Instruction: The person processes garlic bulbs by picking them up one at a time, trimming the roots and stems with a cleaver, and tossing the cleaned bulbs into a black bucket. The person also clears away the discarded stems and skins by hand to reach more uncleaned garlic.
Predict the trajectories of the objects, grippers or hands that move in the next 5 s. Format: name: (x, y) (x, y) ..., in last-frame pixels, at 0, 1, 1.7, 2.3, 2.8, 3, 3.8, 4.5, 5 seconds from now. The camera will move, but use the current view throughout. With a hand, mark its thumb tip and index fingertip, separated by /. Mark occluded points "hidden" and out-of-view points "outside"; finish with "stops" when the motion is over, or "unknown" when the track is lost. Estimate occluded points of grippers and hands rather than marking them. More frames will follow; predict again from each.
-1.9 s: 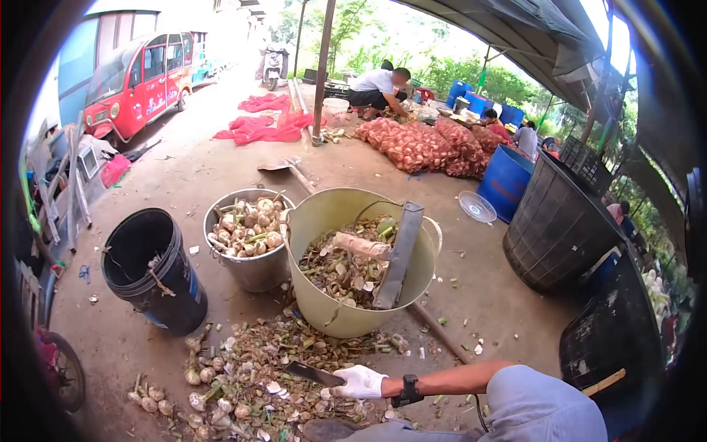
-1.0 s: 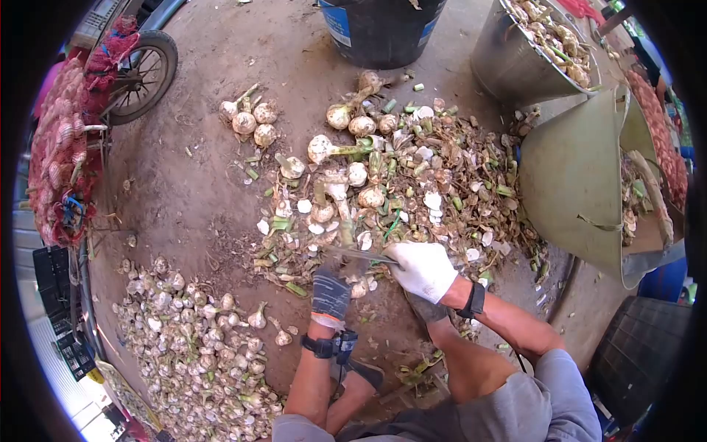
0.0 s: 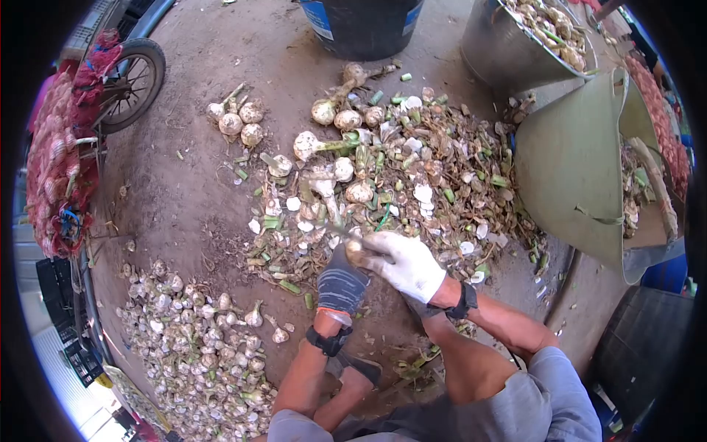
cleaver: (348, 235) (427, 202) (353, 230) (389, 218) (376, 260) (397, 246) (357, 215) (396, 236) (385, 233)
garlic bulb: (344, 169) hidden (318, 237) (355, 264) (328, 268) (222, 291) hidden hidden hidden
garlic bulb: (310, 210) hidden (349, 221) (382, 252) (365, 281) (195, 304) hidden hidden hidden
garlic bulb: (321, 181) (321, 181) (321, 181) (321, 181) (321, 181) (321, 181) (351, 222) (363, 255) (372, 273)
left hand: (369, 270)/(352, 249) (347, 172)/(345, 154) (339, 247)/(342, 234) (365, 265)/(364, 254) (345, 271)/(358, 258) (198, 297)/(218, 282) (347, 252)/(333, 224) (369, 276)/(348, 238) (360, 287)/(354, 252)
right hand: (373, 261)/(369, 242) (432, 228)/(434, 227) (402, 227)/(397, 221) (408, 245)/(408, 246) (399, 265)/(393, 257) (408, 253)/(406, 249) (391, 230)/(390, 226) (405, 244)/(406, 243) (418, 249)/(417, 246)

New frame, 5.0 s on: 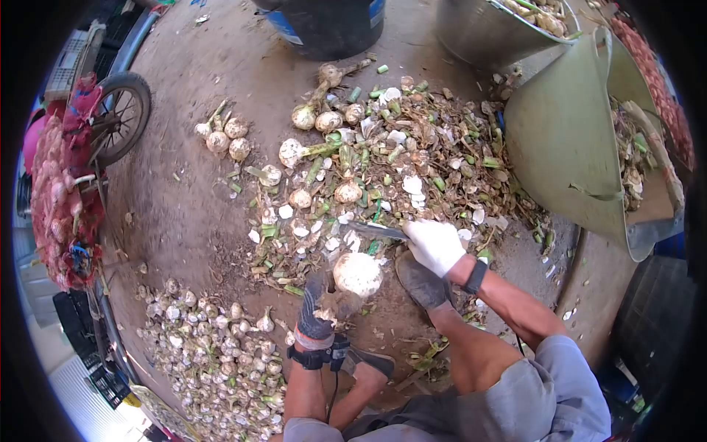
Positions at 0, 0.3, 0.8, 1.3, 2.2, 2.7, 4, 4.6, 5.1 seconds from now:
cleaver: (376, 230) (377, 237) (364, 265) (387, 227) (399, 204) (376, 234) (370, 205) (385, 204) (375, 240)
garlic bulb: (300, 199) (300, 199) (300, 199) (300, 199) (365, 257) (373, 246) hidden hidden hidden
garlic bulb: (348, 192) (348, 192) (348, 192) (348, 192) (348, 192) (348, 192) (365, 215) (381, 219) (374, 238)
left hand: (352, 287)/(342, 254) (349, 287)/(341, 257) (349, 279)/(352, 257) (285, 270)/(283, 257) (383, 267)/(367, 231) (381, 263)/(363, 244) (374, 228)/(353, 206) (381, 239)/(359, 209) (384, 255)/(374, 239)
right hand: (410, 243)/(409, 239) (405, 250)/(406, 248) (387, 268)/(378, 258) (402, 244)/(405, 241) (404, 238)/(403, 244) (386, 257)/(389, 244) (401, 214)/(400, 212) (405, 228)/(408, 224) (410, 248)/(413, 245)

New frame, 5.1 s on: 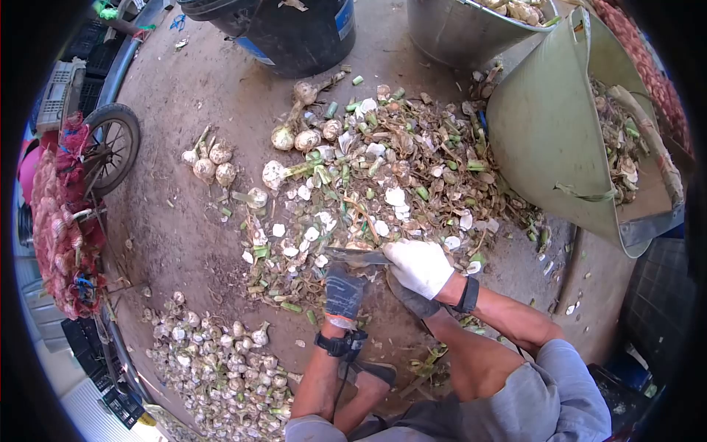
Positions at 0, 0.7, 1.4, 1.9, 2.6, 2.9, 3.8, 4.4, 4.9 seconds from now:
cleaver: (358, 257) (400, 201) (380, 190) (363, 231) (343, 259) (357, 247) (357, 218) (363, 240) (359, 253)
garlic bulb with green stem: (274, 173) (274, 173) (296, 219) (316, 258) (336, 264) (341, 273) hidden hidden hidden
garlic bulb: (283, 137) (283, 137) (283, 137) (283, 137) (283, 137) (283, 137) (299, 229) (323, 283) (341, 268)
garlic bulb: (305, 93) (305, 93) hidden hidden hidden hidden (272, 250) (281, 290) (306, 286)
left hand: (370, 270)/(360, 254) (252, 173)/(238, 160) (309, 173)/(304, 156) (322, 266)/(306, 235) (352, 276)/(341, 258) (353, 285)/(350, 273) (294, 257)/(292, 247) (314, 301)/(306, 282) (333, 289)/(328, 269)
right hand: (393, 263)/(396, 259) (409, 221)/(417, 220) (393, 207)/(392, 203) (373, 244)/(374, 243) (366, 268)/(367, 255) (388, 250)/(386, 247) (374, 231)/(378, 231) (391, 241)/(391, 239) (368, 264)/(368, 257)

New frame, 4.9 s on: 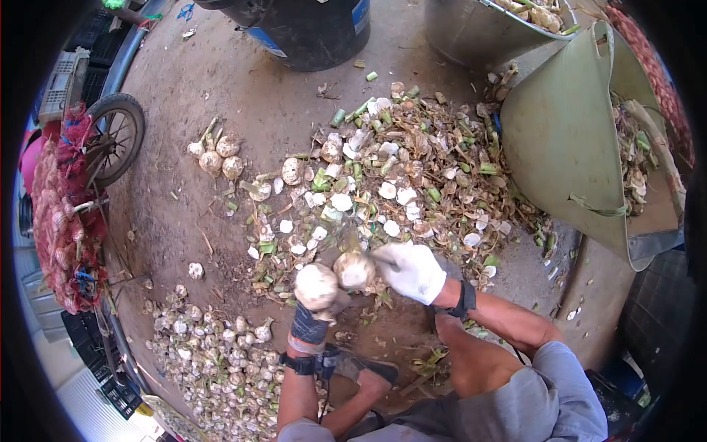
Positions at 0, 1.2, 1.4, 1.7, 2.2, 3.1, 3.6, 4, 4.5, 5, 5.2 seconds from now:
cleaver: (370, 254) (396, 203) (345, 208) (330, 238) (367, 232) (414, 196) (339, 210) (355, 224) (377, 226) (380, 231) (382, 220)
garlic bulb: (293, 170) (293, 170) (329, 202) (324, 229) (349, 246) hidden hidden hidden hidden hidden hidden
garlic bulb: (331, 150) (331, 150) (331, 150) (331, 150) (331, 150) (335, 185) (338, 211) (341, 227) (319, 222) (182, 347) hidden
left hand: (343, 290)/(338, 269) (302, 185)/(288, 167) (328, 218)/(318, 192) (330, 251)/(321, 230) (364, 266)/(345, 222) (327, 162)/(321, 148) (337, 220)/(339, 210) (344, 244)/(347, 222) (306, 231)/(322, 215) (189, 358)/(189, 333) (199, 326)/(204, 309)
right hand: (380, 266)/(379, 258) (403, 225)/(407, 221) (383, 219)/(383, 216) (380, 229)/(378, 224) (375, 243)/(375, 238) (422, 221)/(423, 219) (388, 212)/(386, 205) (403, 223)/(400, 219) (390, 247)/(390, 245) (393, 252)/(393, 247) (388, 246)/(390, 233)

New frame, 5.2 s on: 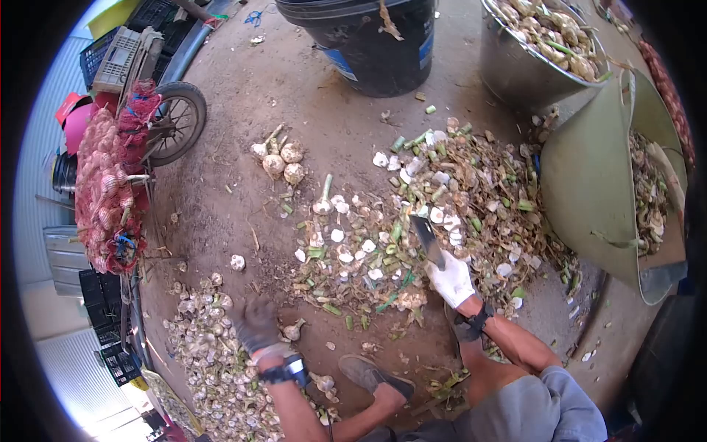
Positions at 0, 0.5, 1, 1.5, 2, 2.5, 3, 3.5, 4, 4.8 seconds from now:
cleaver: (428, 241) (413, 237) (407, 223) (380, 285) (428, 243) (400, 299) (413, 267) (405, 286) (431, 222) (392, 244)
small garlic bulb: (323, 206) (356, 222) (397, 263) (378, 277) hidden hidden hidden hidden hidden hidden
garlic bulb: hidden hidden hidden hidden (352, 324) (400, 290) (395, 293) (397, 298) hidden hidden
garlic bulb: (294, 173) (294, 173) (294, 173) (294, 173) (294, 173) (294, 173) (294, 173) (294, 173) (294, 173) (348, 214)
garlic bulb: (273, 165) (273, 165) (273, 165) (273, 165) (273, 165) (273, 165) (273, 165) (273, 165) (273, 165) (339, 163)
garlic bulb: (292, 152) (292, 152) (292, 152) (292, 152) (292, 152) (292, 152) (292, 152) (292, 152) (292, 152) (372, 194)
small garlic bulb: (258, 150) (258, 150) (258, 150) (258, 150) (258, 150) (258, 150) (258, 150) (258, 150) (258, 150) (333, 210)
left hand: (236, 311)/(244, 297) (369, 227)/(359, 216) (408, 288)/(383, 248) (397, 292)/(391, 280) (361, 320)/(359, 318) (405, 307)/(397, 294) (405, 309)/(389, 283) (378, 294)/(396, 281) (257, 236)/(255, 229) (345, 234)/(335, 226)
right hand: (430, 264)/(433, 253) (425, 251)/(427, 251) (408, 254)/(407, 260) (411, 289)/(411, 282) (433, 267)/(438, 259) (434, 301)/(434, 297) (433, 282)/(435, 278) (427, 297)/(423, 283) (433, 244)/(439, 242) (401, 253)/(400, 248)

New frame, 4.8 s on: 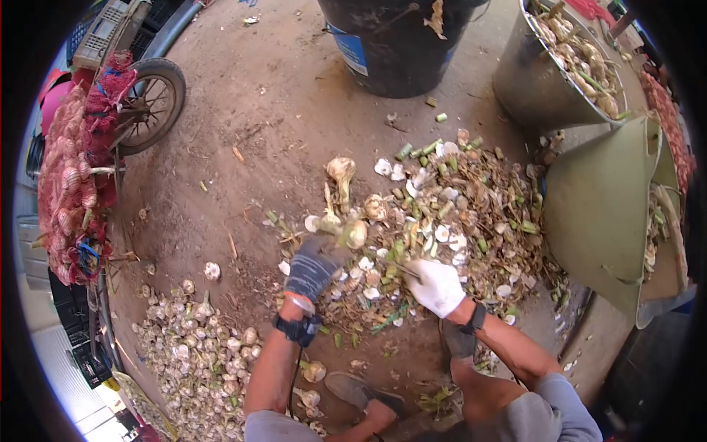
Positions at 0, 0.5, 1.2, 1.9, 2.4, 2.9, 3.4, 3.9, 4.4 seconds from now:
cleaver: (398, 266) (409, 257) (388, 309) (405, 289) (426, 258) (402, 277) (397, 285) (396, 287) (424, 235)
garlic bulb: (353, 232) (406, 323) (391, 301) (403, 330) hidden hidden hidden hidden hidden
garlic bulb: (341, 169) (389, 182) stops
small garlic bulb: (329, 222) (333, 224) (333, 224) (333, 224) (338, 264) (346, 317) (367, 300) (378, 299) (387, 298)
garlic bulb: hidden (356, 239) (356, 239) (356, 239) (349, 245) (385, 311) (400, 307) (414, 326) (411, 297)
left hand: (344, 251)/(331, 240) (414, 324)/(400, 293) (399, 319)/(396, 311) (403, 344)/(401, 317) (349, 255)/(341, 243) (379, 319)/(374, 297) (385, 312)/(383, 304) (408, 321)/(403, 312) (399, 309)/(387, 289)
right hand: (409, 276)/(406, 270) (421, 287)/(412, 291) (423, 315)/(420, 305) (448, 299)/(447, 293) (436, 282)/(438, 277) (439, 288)/(435, 283) (433, 292)/(434, 287) (393, 311)/(396, 284) (421, 269)/(422, 279)

